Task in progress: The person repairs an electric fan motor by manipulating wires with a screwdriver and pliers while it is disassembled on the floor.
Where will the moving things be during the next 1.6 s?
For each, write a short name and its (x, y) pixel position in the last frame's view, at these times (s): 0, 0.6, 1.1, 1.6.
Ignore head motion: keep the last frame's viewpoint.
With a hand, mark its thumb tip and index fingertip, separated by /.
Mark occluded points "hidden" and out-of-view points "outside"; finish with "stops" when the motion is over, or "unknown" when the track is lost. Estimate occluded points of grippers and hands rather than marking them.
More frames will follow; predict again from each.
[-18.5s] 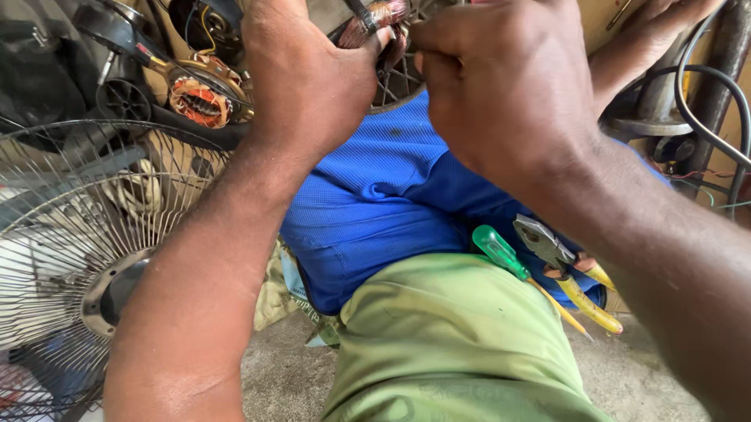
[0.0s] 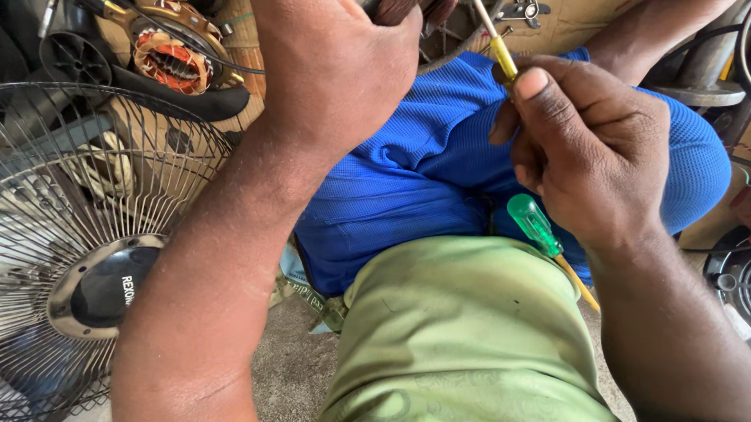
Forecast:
small yellow-handled screwdriver: (506, 61) (479, 41) (506, 63) (479, 77)
fan motor with copper windings and round housing: (411, 14) (393, 13) (405, 12) (416, 12)
left hand: outside/(392, 12) outside/(385, 33) unknown
right hand: (529, 75)/(498, 83) (482, 63)/(484, 42) (496, 84)/(504, 44) (475, 92)/(488, 54)

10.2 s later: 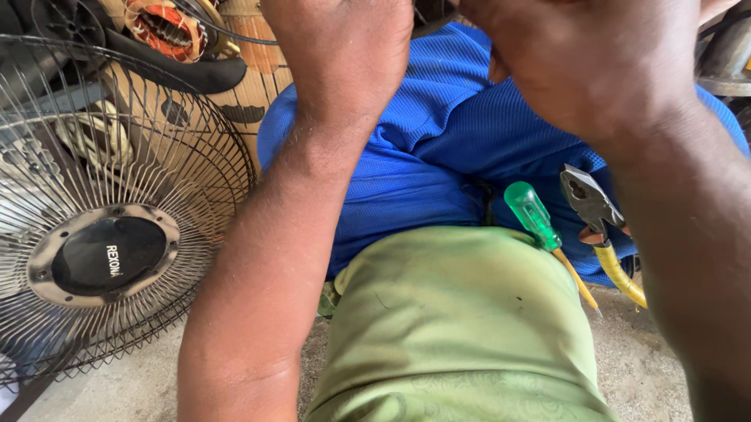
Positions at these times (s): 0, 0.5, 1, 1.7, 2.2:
small yellow-handled screwdriver: hidden (551, 37) (518, 27) (537, 33) (553, 39)
right hand: (467, 3)/(473, 28) (566, 37)/(556, 16) (518, 33)/(520, 2) outside/(498, 14) (571, 5)/(537, 34)

